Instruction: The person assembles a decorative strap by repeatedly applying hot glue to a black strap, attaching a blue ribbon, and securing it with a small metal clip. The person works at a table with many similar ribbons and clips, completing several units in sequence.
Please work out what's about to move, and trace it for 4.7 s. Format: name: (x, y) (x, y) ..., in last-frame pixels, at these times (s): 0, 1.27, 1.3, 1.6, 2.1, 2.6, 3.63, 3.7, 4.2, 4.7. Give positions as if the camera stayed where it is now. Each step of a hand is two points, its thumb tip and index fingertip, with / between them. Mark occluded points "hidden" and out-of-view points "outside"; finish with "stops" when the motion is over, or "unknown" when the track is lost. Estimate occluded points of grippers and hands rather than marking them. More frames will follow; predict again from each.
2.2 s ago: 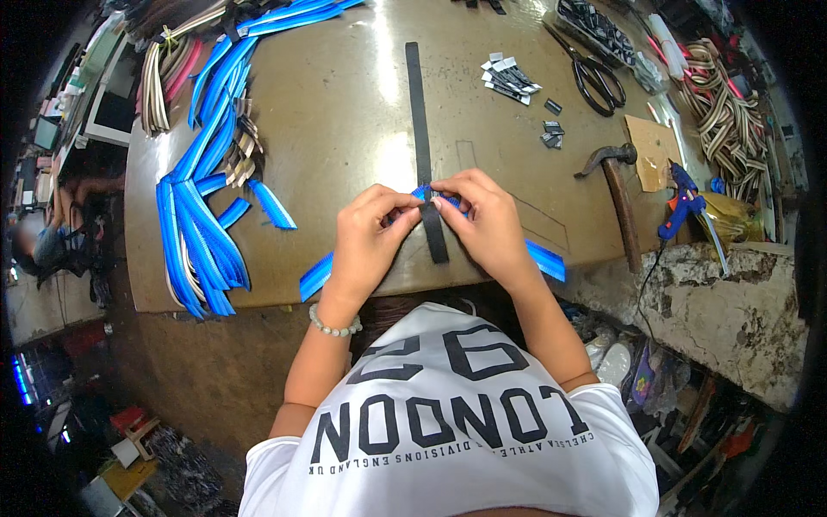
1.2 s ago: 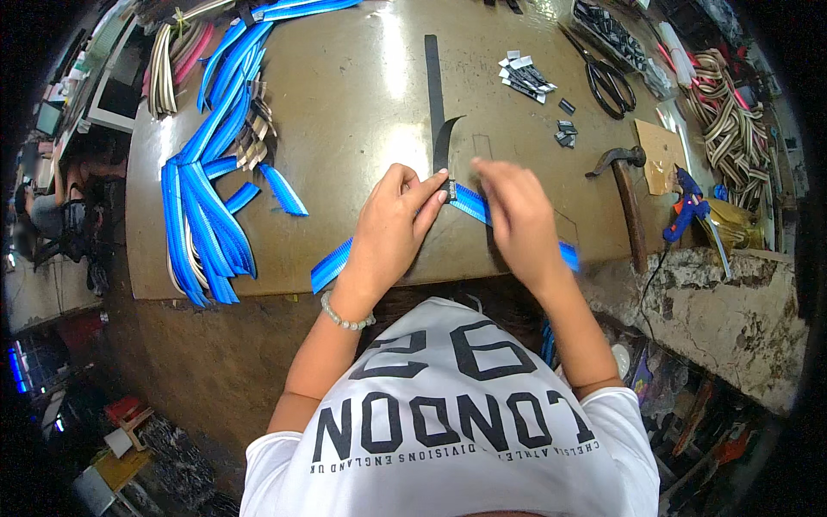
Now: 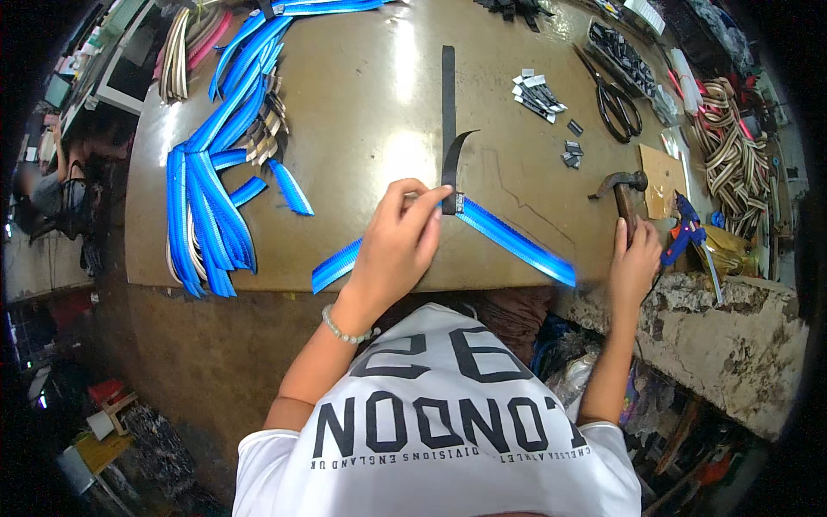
blue V-shaped ribbon: (465, 207) (446, 200) (446, 200) (440, 210) (448, 207) (443, 209) (459, 206) (460, 209) (449, 206) (451, 202)
black strap: (450, 142) (478, 127) (479, 131) (468, 139) (431, 133) (406, 161) (456, 239) (458, 243) (454, 251) (454, 244)
blue hot glue gun: (686, 229) (686, 229) (686, 229) (686, 229) (686, 229) (686, 229) (686, 229) (686, 229) (686, 229) (686, 187)
left hand: (434, 219)/(443, 194) (440, 204)/(452, 215) (447, 207)/(458, 222) (427, 206)/(422, 186) (435, 203)/(431, 196) (431, 206)/(427, 196) (427, 213)/(449, 194) (428, 215)/(450, 195) (431, 214)/(443, 195) (438, 221)/(433, 208)
right hand: (626, 219)/(644, 209) (499, 202)/(495, 203) (459, 205)/(458, 208) (448, 210)/(465, 228) (453, 206)/(446, 142) (429, 158)/(424, 142) (468, 308)/(458, 285) (471, 309)/(461, 286) (537, 343)/(531, 315) (676, 191)/(683, 192)

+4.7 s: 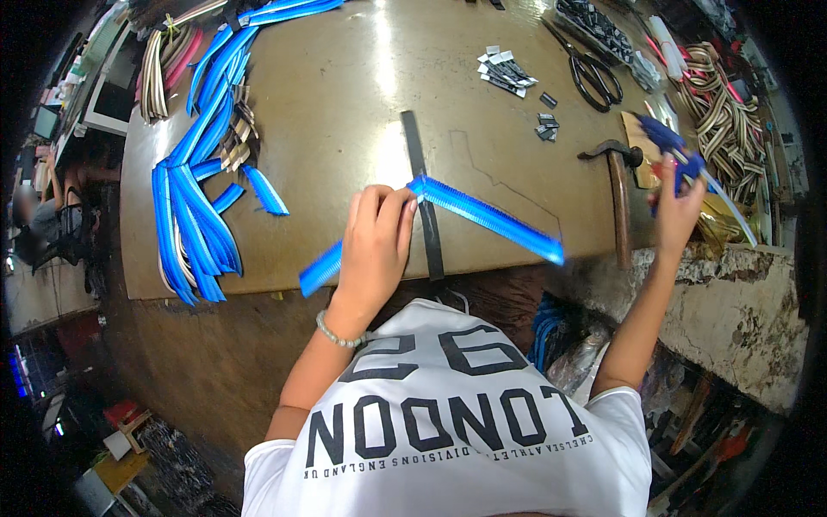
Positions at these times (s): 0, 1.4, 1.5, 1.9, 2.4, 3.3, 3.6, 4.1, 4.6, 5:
blue V-shaped ribbon: (424, 187) (428, 175) (430, 175) (429, 175) stops
black strap: (430, 230) (432, 221) (433, 221) (432, 222) (432, 225) (435, 250) stops
blue hot glue gun: (675, 151) (680, 198) stops
small black and white label: hidden hidden hidden (525, 66) (554, 58) (470, 172) (449, 213) (447, 220) (437, 213) (425, 180)
small black and white label: hidden hidden hidden hidden hidden (409, 217) (402, 228) (400, 234) (380, 232) hidden
left hand: (412, 208)/(406, 196) (405, 194)/(405, 182) (402, 195)/(406, 183) (401, 193)/(403, 184) (416, 189)/(417, 165) (429, 221)/(442, 202) (443, 223)/(443, 216) (444, 228)/(439, 219) (424, 215)/(417, 210) (416, 184)/(405, 185)
right hand: (664, 156)/(673, 158) (667, 203)/(676, 229) (660, 207)/(663, 232) (537, 69)/(532, 54) (572, 63)/(565, 55) (502, 198)/(497, 180) (463, 221)/(455, 204) (462, 228)/(452, 213) (450, 209)/(443, 205) (431, 175)/(443, 176)

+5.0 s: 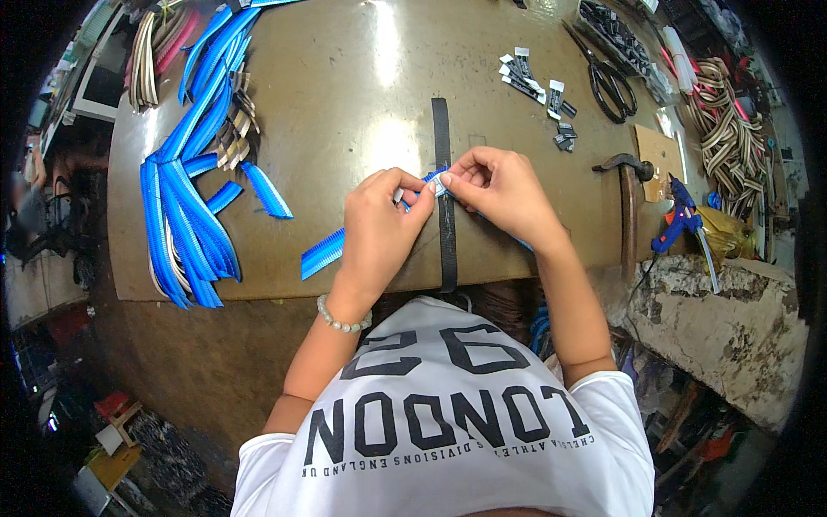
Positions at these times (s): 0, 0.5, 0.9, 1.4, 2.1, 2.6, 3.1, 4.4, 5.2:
blue V-shaped ribbon: (439, 174) (449, 179) (443, 176) (463, 194) (453, 180) (426, 184) (447, 161) (233, 3) (233, 3)
black strap: (447, 230) (447, 230) (468, 205) (451, 195) (444, 137) (441, 123) (468, 123) outside outside
claw hammer: (629, 203) (629, 203) (629, 203) (629, 203) (630, 183) (466, 193) (653, 209) (625, 204) (627, 219)
small black and white label: (438, 184) (441, 181) (438, 183) (427, 191) (432, 182) (425, 185) (430, 162) hidden hidden
black strap: hidden hidden hidden hidden hidden hidden hidden outside (458, 110)
left hand: (430, 189)/(418, 189) (428, 188)/(423, 181) (428, 190)/(425, 184) (436, 188)/(430, 175) (425, 203)/(424, 171) (411, 208)/(395, 190) (418, 161)/(411, 150) outside (377, 134)/(376, 140)
right hand: (445, 179)/(456, 179) (467, 240)/(489, 233) (466, 173)/(460, 163) (459, 159)/(448, 154) (612, 188)/(620, 181) (452, 201)/(469, 194) (646, 199)/(654, 203) (613, 200)/(639, 190) (437, 122)/(418, 124)

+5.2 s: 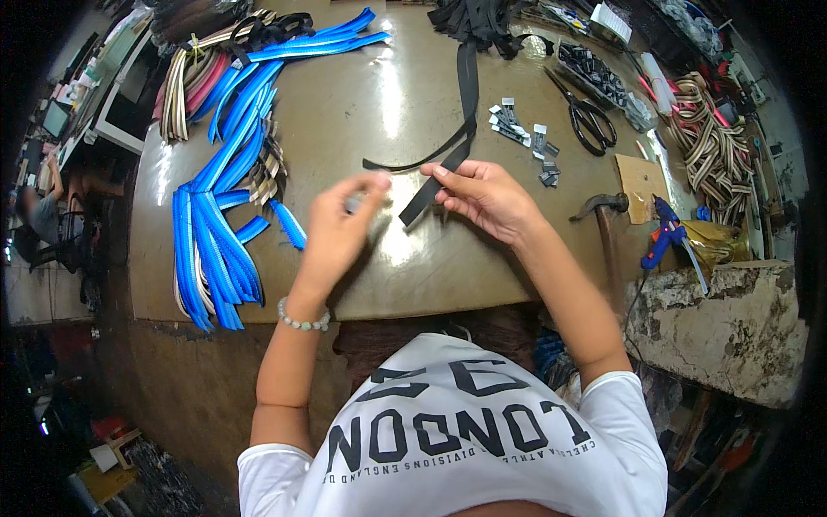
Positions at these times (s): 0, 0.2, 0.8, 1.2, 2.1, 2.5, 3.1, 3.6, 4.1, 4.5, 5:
blue hot glue gun: (668, 229) (668, 229) (668, 229) (668, 229) (509, 201) (504, 163) (658, 205) stops
small black and white label: (354, 203) (377, 224) (397, 267) (402, 262) (407, 263) (407, 261) hidden hidden hidden hidden hidden
black strap: (455, 158) (442, 147) (441, 180) (442, 188) (441, 193) (442, 190) (446, 180) stops
black strap: (439, 151) (460, 121) (400, 130) stops
blue V-shaped ribbon: hidden hidden hidden hidden hidden hidden (192, 195) (169, 175) (446, 179) (444, 200) (442, 202)
left hand: (387, 179)/(386, 185) (414, 219)/(404, 223) (440, 291)/(438, 257) (445, 290)/(446, 250) (451, 296)/(449, 253) (449, 296)/(447, 255) (199, 191)/(187, 190) (162, 178)/(157, 179) (443, 181)/(431, 175) (436, 202)/(421, 200) (434, 202)/(431, 199)
right hand: (436, 168)/(421, 171) (427, 156)/(426, 165) (422, 69)/(434, 57) (670, 257)/(666, 282) (510, 218)/(518, 191) (500, 180)/(506, 151) (648, 216)/(659, 229) (600, 211)/(603, 195) (455, 196)/(458, 184) (458, 208)/(462, 194) (455, 216)/(450, 198)

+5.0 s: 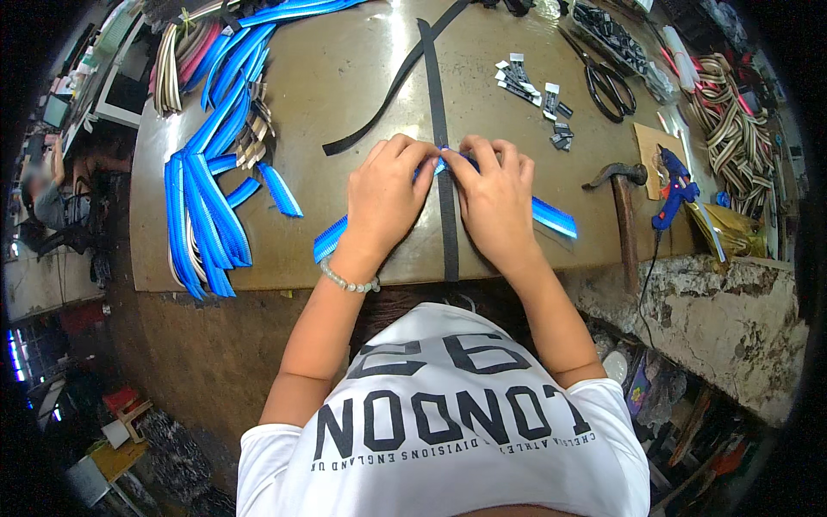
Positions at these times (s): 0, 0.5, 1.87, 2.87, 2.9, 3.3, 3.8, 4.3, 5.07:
claw hammer: (625, 213) (625, 213) (625, 213) (626, 193) stops
blue hot glue gun: (677, 185) (685, 182) (506, 163) (682, 197) stops
black strap: (439, 133) (439, 133) (439, 133) (439, 133) (439, 133) (439, 133) (439, 133) (439, 133) (443, 150)
small folded black tag: (565, 110) (565, 110) (565, 110) (565, 110) (565, 110) (562, 106) (455, 187) (434, 173) (442, 180)
left hand: (434, 161)/(430, 158) (434, 164)/(431, 156) (433, 166)/(430, 161) (430, 169)/(425, 163) (429, 169)/(425, 163) (429, 169)/(426, 162) (450, 202)/(440, 205) (432, 179)/(411, 187) (439, 192)/(428, 176)
right hand: (457, 178)/(452, 158) (678, 170)/(682, 182) (503, 180)/(527, 142) (639, 203)/(651, 202) (629, 196)/(642, 188) (563, 103)/(572, 102) (456, 229)/(461, 203) (474, 202)/(474, 186) (440, 291)/(433, 270)

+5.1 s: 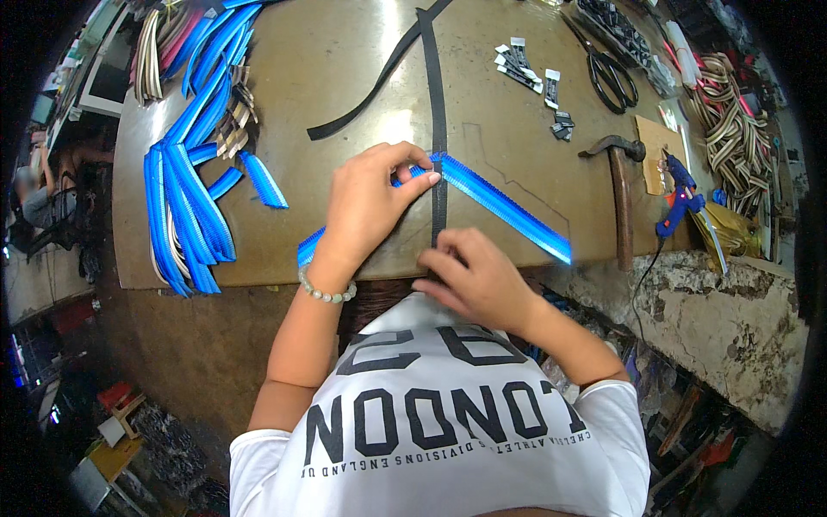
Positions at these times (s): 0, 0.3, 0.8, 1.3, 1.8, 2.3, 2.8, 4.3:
claw hammer: (622, 187) (622, 187) (622, 187) (622, 187) (622, 187) (622, 187) (622, 187) (618, 169)
black strap: (439, 138) (437, 138) (438, 144) (438, 127) (433, 111) (429, 118) (430, 120) (426, 105)
blue V-shaped ribbon: (441, 162) (442, 164) (446, 169) (454, 174) (451, 174) (428, 177) (426, 177) (440, 173)
left hand: (432, 180)/(421, 163) (426, 176)/(424, 165) (429, 183)/(427, 168) (428, 183)/(425, 168) (445, 179)/(430, 161) (431, 183)/(430, 160) (423, 180)/(424, 166) (429, 196)/(421, 198)
right hand: (432, 285)/(426, 263) (465, 260)/(449, 234) (463, 232)/(452, 212) (447, 153)/(448, 145) (441, 142)/(444, 134) (470, 203)/(446, 178) (462, 207)/(439, 177) (596, 183)/(602, 170)

